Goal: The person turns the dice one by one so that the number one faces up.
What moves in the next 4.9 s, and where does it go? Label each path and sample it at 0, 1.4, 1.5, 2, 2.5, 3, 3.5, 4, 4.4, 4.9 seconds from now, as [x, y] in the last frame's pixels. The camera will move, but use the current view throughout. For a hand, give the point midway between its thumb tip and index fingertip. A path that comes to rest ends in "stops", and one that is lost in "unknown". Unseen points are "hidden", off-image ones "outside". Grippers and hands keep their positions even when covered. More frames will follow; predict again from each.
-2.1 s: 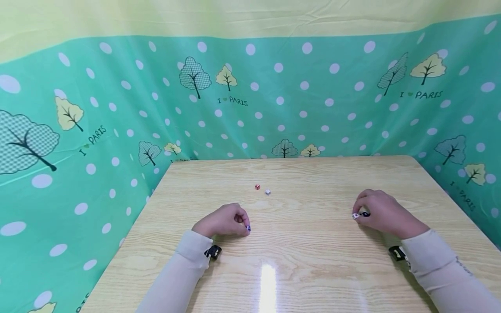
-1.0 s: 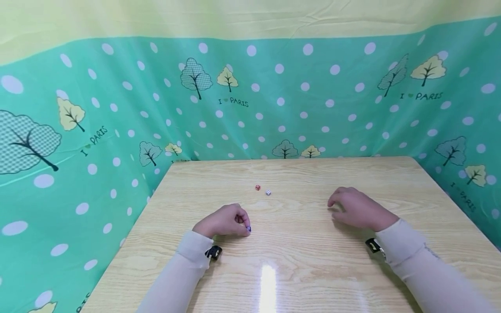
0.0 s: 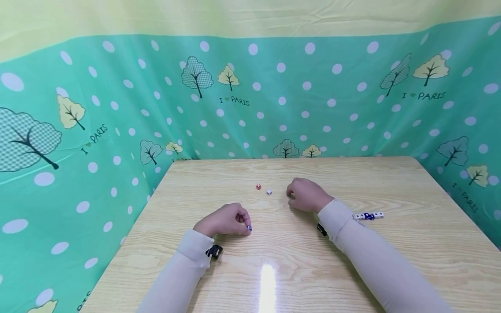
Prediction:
white die: [269, 192] hidden hidden hidden hidden hidden hidden [307, 236] stops
right hand: [287, 200] [268, 192] [268, 192] [271, 197] [277, 204] [285, 214] [297, 229] [304, 239] [308, 244] [306, 244]

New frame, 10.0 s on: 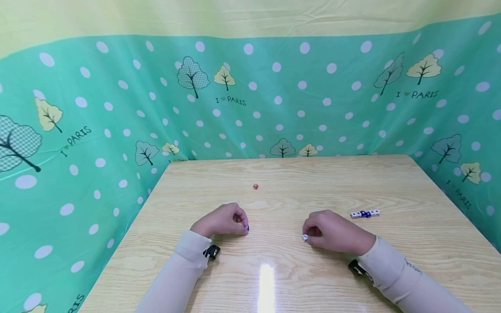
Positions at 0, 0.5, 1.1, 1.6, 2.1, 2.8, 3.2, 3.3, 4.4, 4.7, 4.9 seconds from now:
white die: [305, 237] [305, 236] [305, 237] [305, 238] [306, 236] [307, 237] [307, 237] [307, 237] [329, 220] [339, 215] [342, 214]
right hand: [304, 242] [304, 243] [303, 242] [302, 243] [305, 241] [305, 241] [304, 242] [304, 242] [328, 224] [338, 219] [342, 218]

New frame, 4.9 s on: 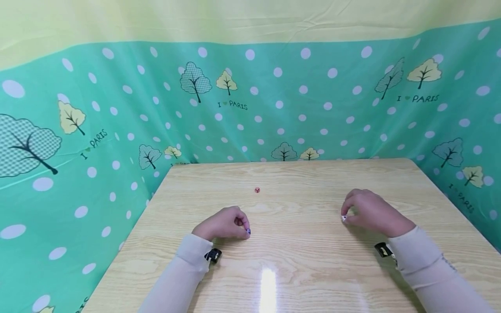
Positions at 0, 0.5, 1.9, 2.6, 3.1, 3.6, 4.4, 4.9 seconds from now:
right hand: [344, 222] [349, 221] [350, 223] [336, 219] [303, 211] [280, 204] [256, 193] [258, 196]

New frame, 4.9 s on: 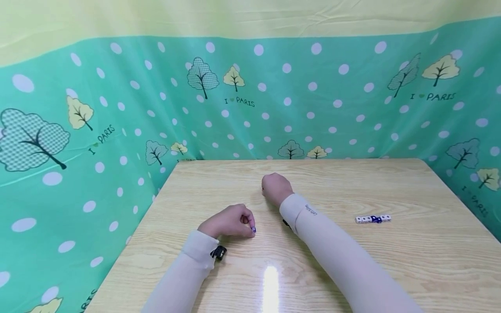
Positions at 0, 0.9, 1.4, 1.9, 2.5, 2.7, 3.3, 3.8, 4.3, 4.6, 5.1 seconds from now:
red die: hidden hidden [304, 218] [309, 234] [313, 254] stops
right hand: [264, 194] [283, 208] [300, 221] [308, 238] [308, 259] stops

